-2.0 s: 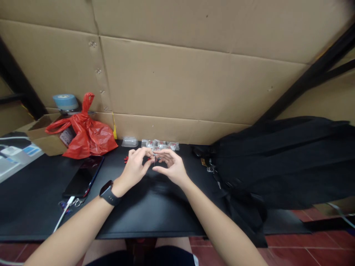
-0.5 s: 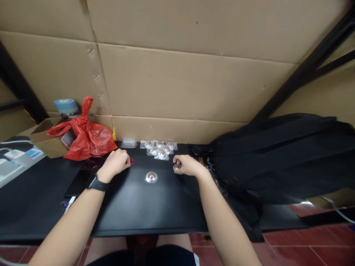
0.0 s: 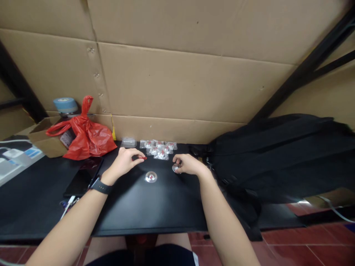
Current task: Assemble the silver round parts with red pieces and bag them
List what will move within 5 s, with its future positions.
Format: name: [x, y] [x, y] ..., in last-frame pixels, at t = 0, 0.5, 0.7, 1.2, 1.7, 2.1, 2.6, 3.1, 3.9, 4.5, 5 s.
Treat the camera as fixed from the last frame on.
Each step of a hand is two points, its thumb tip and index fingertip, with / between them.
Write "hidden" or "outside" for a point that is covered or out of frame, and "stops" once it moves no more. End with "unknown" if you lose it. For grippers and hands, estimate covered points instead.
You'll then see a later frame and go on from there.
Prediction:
silver round disc: [151, 177] [151, 177] [151, 177] [151, 177] [151, 177] [151, 177] [151, 177] [153, 162] [154, 161] [157, 157] [168, 151]
silver round disc: [176, 168] [152, 158] [152, 157] [154, 157] [153, 158] [150, 163] [146, 164] [149, 162] [153, 161] [155, 157] hidden
small clear zip bag: hidden hidden hidden hidden hidden hidden hidden hidden hidden [128, 144] [154, 155]
small red piece: [144, 158] [149, 158] [149, 157] [152, 158] [152, 158] [151, 162] [145, 164] [148, 162] [150, 160] [153, 157] [165, 153]
left hand: [145, 160]/[145, 160] [150, 157]/[151, 159] [151, 157]/[152, 159] [152, 159]/[152, 160] [150, 158]/[150, 159] [152, 165]/[153, 161] [145, 162]/[144, 165] [147, 162]/[147, 163] [148, 157]/[148, 159] [139, 156]/[139, 149] [149, 164]/[153, 158]
right hand: [178, 172]/[174, 164] [150, 166]/[153, 156] [150, 165]/[154, 155] [152, 163]/[157, 159] [154, 158]/[154, 162] [155, 160]/[155, 163] [155, 181]/[151, 172] [154, 162]/[154, 162] [153, 163]/[153, 155] [155, 161]/[155, 154] [164, 153]/[164, 146]

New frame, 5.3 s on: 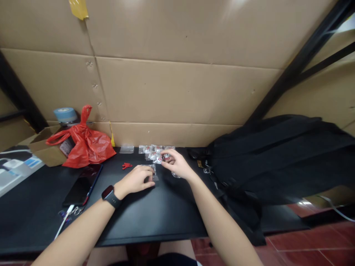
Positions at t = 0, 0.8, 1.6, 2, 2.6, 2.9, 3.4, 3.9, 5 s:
silver round disc: [165, 157] [165, 173] [158, 171] [156, 172] [154, 171] [154, 171] hidden hidden hidden
left hand: [154, 184]/[152, 183] [153, 193]/[160, 182] [152, 191]/[158, 181] [151, 189]/[158, 181] [151, 190]/[158, 179] [150, 191]/[159, 180] [137, 176]/[146, 170] [138, 175]/[146, 169] [148, 173]/[149, 168]
right hand: [162, 163]/[160, 155] [164, 179]/[160, 172] [160, 169]/[157, 171] [159, 169]/[156, 172] [159, 173]/[157, 175] [156, 169]/[154, 165] [151, 168]/[148, 167] [152, 169]/[151, 170] [155, 169]/[152, 165]

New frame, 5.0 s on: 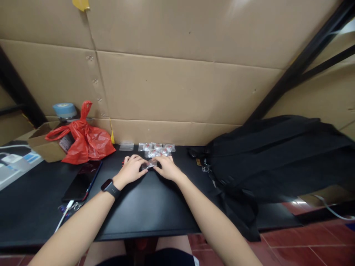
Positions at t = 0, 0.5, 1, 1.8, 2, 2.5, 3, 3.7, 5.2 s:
silver round disc: hidden hidden [175, 171] [172, 170] [169, 166] [150, 161] [150, 161] [150, 167] [153, 172]
small clear zip bag: [149, 165] [151, 162] [162, 159] [177, 155] stops
small red piece: hidden hidden hidden hidden [139, 162] [147, 162] [148, 162] [152, 167] hidden
left hand: [147, 170]/[148, 165] [146, 163]/[146, 166] [130, 156]/[132, 156] [133, 163]/[133, 165] [140, 162]/[139, 164] [150, 163]/[148, 161] [150, 161]/[144, 158] [133, 157]/[137, 151] [150, 162]/[151, 164]

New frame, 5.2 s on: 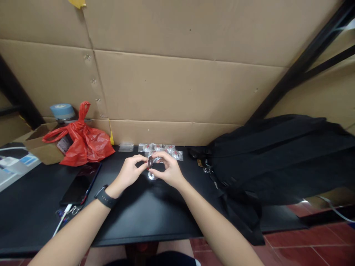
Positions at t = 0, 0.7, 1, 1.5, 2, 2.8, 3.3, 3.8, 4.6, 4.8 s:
silver round disc: [152, 175] [152, 175] [152, 175] [152, 175] [154, 176] [150, 166] [152, 164] [161, 159] [170, 172] [170, 173]
silver round disc: [150, 162] [150, 162] [151, 162] [151, 169] [163, 172] [152, 165] [153, 163] [161, 157] [172, 171] [171, 174]
small clear zip bag: hidden hidden hidden hidden hidden hidden [126, 148] [124, 144] [155, 169] [157, 171]
small red piece: [147, 163] [149, 163] [151, 163] [153, 169] [164, 171] hidden hidden hidden hidden hidden
left hand: [150, 163]/[151, 165] [148, 162]/[148, 164] [149, 164]/[149, 165] [154, 173]/[155, 165] [153, 173]/[155, 175] [149, 162]/[150, 164] [132, 158]/[132, 154] [124, 151]/[124, 147] [156, 190]/[162, 178] [156, 192]/[163, 180]
right hand: [150, 170]/[152, 159] [151, 166]/[152, 164] [154, 164]/[153, 166] [157, 166]/[156, 167] [166, 174]/[164, 170] [152, 164]/[152, 159] [151, 166]/[151, 158] [156, 161]/[156, 153] [170, 180]/[166, 170] [168, 183]/[166, 174]

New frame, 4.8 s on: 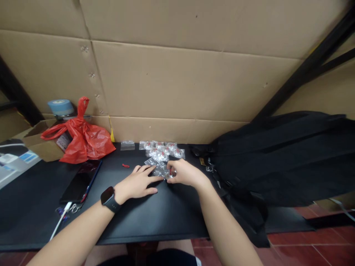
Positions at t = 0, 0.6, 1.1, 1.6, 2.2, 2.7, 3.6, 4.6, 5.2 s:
silver round disc: [171, 172] [160, 173] hidden hidden hidden hidden hidden hidden hidden
silver round disc: [172, 172] [160, 173] hidden hidden hidden hidden hidden hidden hidden
silver round disc: hidden hidden hidden hidden hidden [176, 170] [172, 169] [152, 161] [151, 160]
small clear zip bag: [158, 169] [155, 169] [156, 172] [155, 168] [153, 165] [147, 154] [147, 160] stops
small red piece: [144, 175] [144, 175] [144, 175] [144, 175] [144, 175] [144, 175] [145, 173] [148, 162] [149, 161]
left hand: [157, 191]/[164, 179] [153, 192]/[163, 183] [147, 180]/[154, 181] [149, 170]/[149, 171] [153, 171]/[153, 167] [143, 152]/[144, 151] [148, 173]/[146, 174] [154, 163]/[149, 159] [153, 161]/[145, 157]
right hand: [169, 182]/[168, 173] [164, 175]/[159, 172] [156, 169]/[156, 166] [159, 171]/[157, 171] [158, 165]/[162, 170] [172, 166]/[172, 163] [173, 175]/[172, 166] [153, 169]/[153, 157] [151, 170]/[153, 160]

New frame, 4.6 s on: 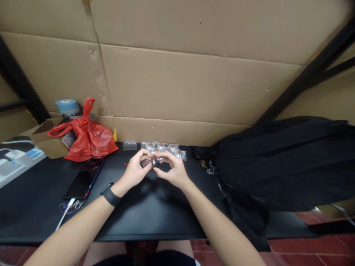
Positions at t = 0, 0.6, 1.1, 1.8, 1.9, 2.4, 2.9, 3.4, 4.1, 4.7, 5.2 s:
silver round disc: [154, 161] [153, 160] [153, 161] [153, 161] [154, 161] [151, 163] [150, 163] [154, 175] [150, 176] stops
silver round disc: hidden hidden hidden hidden hidden hidden hidden hidden [176, 170] [153, 158] [153, 160]
small red piece: [151, 161] [151, 160] [152, 160] [154, 162] [154, 163] [156, 164] [152, 163] [155, 174] [150, 176] stops
small red piece: [126, 164] [126, 164] [126, 164] [126, 164] [126, 164] [126, 164] [126, 164] [126, 164] [130, 164] [151, 159] [151, 160]
left hand: [156, 163]/[151, 159] [155, 161]/[147, 156] [156, 163]/[148, 158] [158, 167]/[157, 156] [157, 167]/[159, 159] [156, 167]/[158, 160] [155, 167]/[156, 162] [157, 173]/[157, 173] [130, 163]/[129, 165] [151, 159]/[151, 162] [152, 161]/[153, 164]
right hand: [155, 169]/[155, 157] [153, 170]/[155, 160] [157, 163]/[156, 163] [160, 161]/[159, 165] [160, 160]/[160, 165] [163, 158]/[162, 163] [163, 158]/[162, 162] [168, 171]/[167, 166] [177, 178]/[172, 168] [154, 166]/[155, 155] [152, 169]/[155, 155]

